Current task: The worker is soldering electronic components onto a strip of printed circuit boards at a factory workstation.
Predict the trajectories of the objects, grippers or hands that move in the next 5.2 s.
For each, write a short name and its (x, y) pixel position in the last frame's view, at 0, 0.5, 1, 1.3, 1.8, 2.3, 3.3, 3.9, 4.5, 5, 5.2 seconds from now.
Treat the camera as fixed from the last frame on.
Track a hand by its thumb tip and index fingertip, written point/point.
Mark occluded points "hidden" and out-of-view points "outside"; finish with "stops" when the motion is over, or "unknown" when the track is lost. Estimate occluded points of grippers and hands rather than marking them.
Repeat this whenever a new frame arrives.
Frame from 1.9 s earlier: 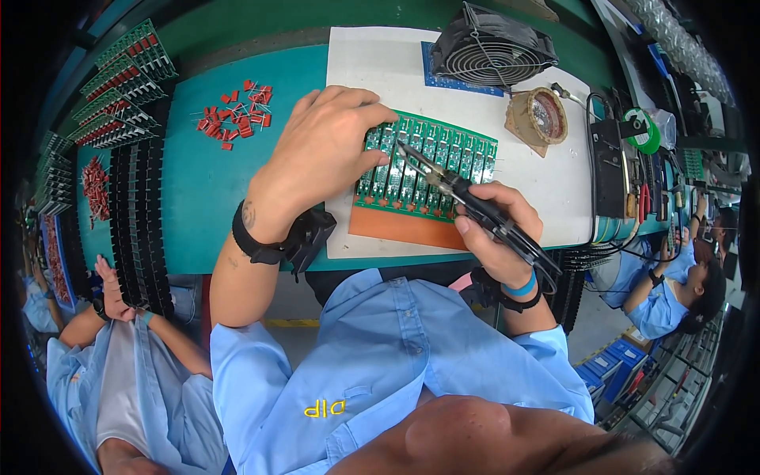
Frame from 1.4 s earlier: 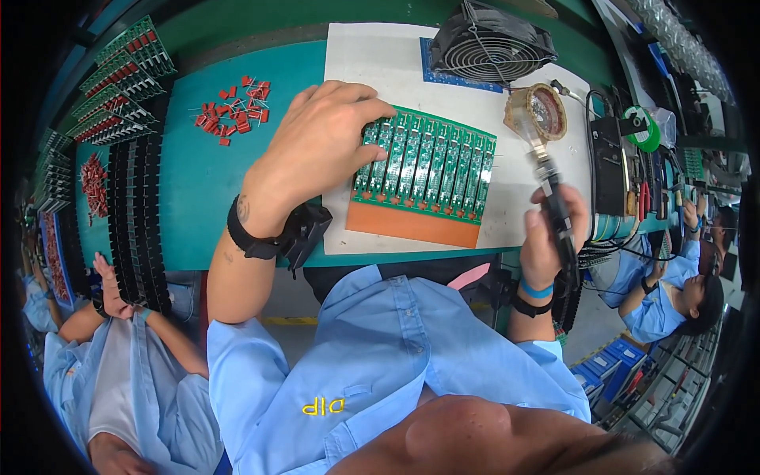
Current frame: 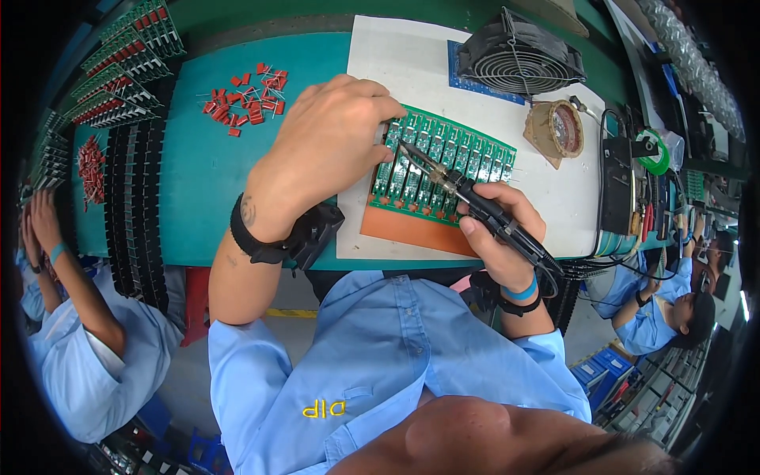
black soldering iron: (475, 202) (475, 202) (582, 213) (571, 192) (562, 195) (551, 223) (536, 262) (546, 259) (570, 204) (575, 218) (538, 254)
green circuit board panel: (442, 167) (441, 168) (441, 169) (428, 159) (433, 164) (443, 160) (445, 158) (445, 156) (446, 151) (408, 155) (405, 153)
orange plate with silver back: (430, 198) (430, 198) (430, 198) (430, 198) (426, 186) (425, 176) (409, 174) (408, 173) (414, 157) (381, 145) (380, 141)
left hand: (376, 152)/(392, 113) (378, 152)/(393, 112) (378, 149)/(391, 111) (364, 146)/(380, 99) (453, 287)/(479, 251) (414, 292)/(438, 256) (457, 203)/(495, 183) (455, 201)/(495, 183) (445, 232)/(461, 207) (347, 209)/(371, 175) (340, 199)/(359, 159)
right hand: (460, 223)/(472, 189) (460, 222)/(473, 189) (547, 216)/(570, 194) (549, 206)/(578, 188) (539, 204)/(567, 185) (535, 229)/(560, 207) (520, 274)/(539, 252) (526, 273)/(546, 249) (551, 208)/(572, 190) (565, 228)/(574, 204) (536, 273)/(539, 237)

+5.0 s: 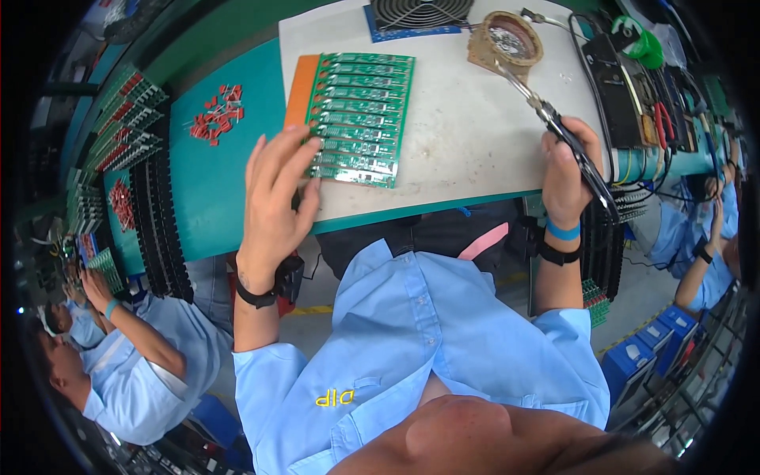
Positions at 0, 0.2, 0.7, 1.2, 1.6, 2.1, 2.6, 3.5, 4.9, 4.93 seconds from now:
black soldering iron: (563, 133) (515, 179) (466, 209) (461, 211) (480, 209) (472, 200) (468, 199) (541, 104) stops
orange plate with silver back: (338, 119) (338, 116) (343, 115) (344, 114) (344, 116) (346, 116) (347, 117) (347, 120) (352, 121) (354, 120)
left hand: (311, 181)/(316, 144) (305, 174)/(305, 134) (316, 164)/(301, 127) stops
right hand: (552, 147)/(558, 118) (517, 202)/(513, 160) (453, 234)/(451, 197) (449, 234)/(446, 196) (465, 231)/(464, 192) (459, 222)/(455, 184) (455, 223)/(456, 184) (519, 121)/(538, 94) (518, 120)/(534, 97) (517, 131)/(533, 105)

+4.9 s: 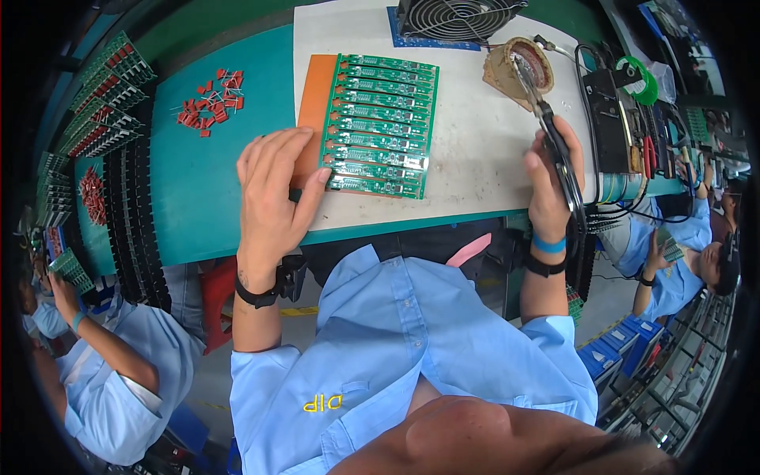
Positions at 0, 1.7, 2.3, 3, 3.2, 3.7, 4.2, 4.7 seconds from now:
black soldering iron: (551, 132) (491, 193) (512, 189) (502, 182) (497, 181) (493, 178) (499, 172) (529, 145)
right hand: (525, 153)/(539, 129) (475, 213)/(482, 176) (497, 205)/(506, 170) (487, 203)/(493, 164) (485, 202)/(489, 165) (479, 199)/(483, 162) (482, 191)/(489, 154) unknown

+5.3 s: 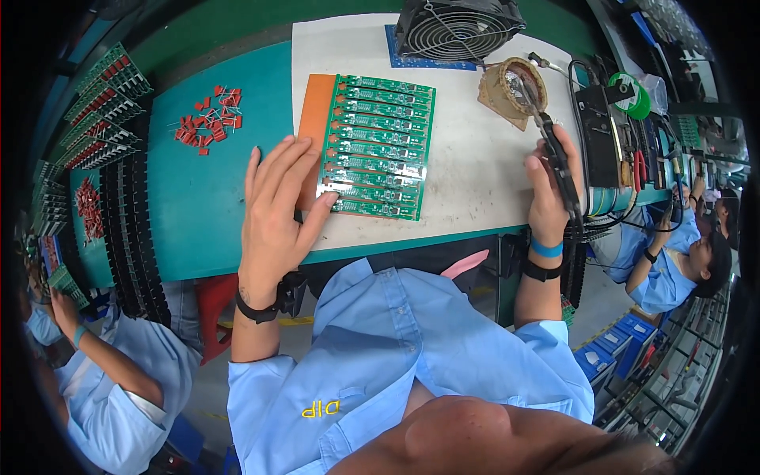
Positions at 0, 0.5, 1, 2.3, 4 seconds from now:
black soldering iron: (551, 140) (514, 165) (513, 175) (498, 208) (494, 198)
green circuit board panel: (376, 146) (375, 144) (382, 166) hidden hidden
orange plate with silver back: (356, 145) (354, 143) (362, 165) hidden hidden
left hand: (326, 193)/(314, 150) (352, 108)/(352, 65) (360, 135)/(362, 91) unknown
right hand: (531, 156)/(551, 131) (493, 181)/(509, 148) (491, 194)/(508, 158) (484, 228)/(489, 193) (479, 216)/(487, 180)

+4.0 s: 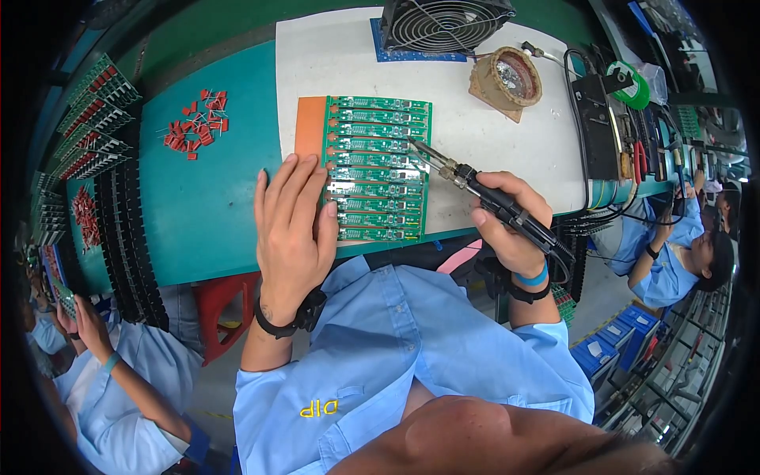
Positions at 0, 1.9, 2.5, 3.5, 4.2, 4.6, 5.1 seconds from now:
black soldering iron: (487, 195) (538, 170) (497, 165) (543, 170) (537, 153) (530, 146) (536, 93)
green circuit board panel: hidden (377, 167) hidden (377, 167) (394, 186) outside outside
right hand: (472, 213)/(479, 176) (506, 185)/(516, 150) (481, 185)/(485, 147) (513, 181)/(524, 145) (522, 166)/(539, 134) (521, 163)/(536, 133) (578, 138)/(563, 108)

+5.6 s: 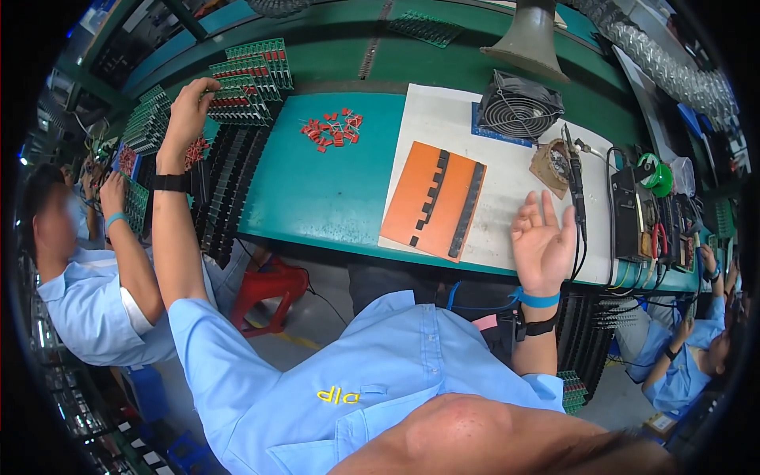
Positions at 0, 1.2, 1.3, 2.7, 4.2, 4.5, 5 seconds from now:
orange plate with silver back: (433, 201) (485, 226) (485, 231) (509, 191) (504, 211) stops
green circuit board panel with red capacitors: (237, 107) (383, 160) (392, 163) (416, 175) (402, 179) (394, 181) (383, 180)
left hand: (209, 95)/(215, 83) (334, 151)/(347, 142) (345, 157)/(357, 148) (373, 176)/(384, 163) (361, 196)/(362, 167) (382, 227)/(353, 168) (364, 225)/(340, 167)
right hand: (571, 209)/(545, 191) (454, 298)/(460, 276) (463, 298)/(472, 268) (526, 213)/(538, 178) (450, 220)/(447, 188) (441, 221)/(438, 190) (428, 217)/(425, 187)

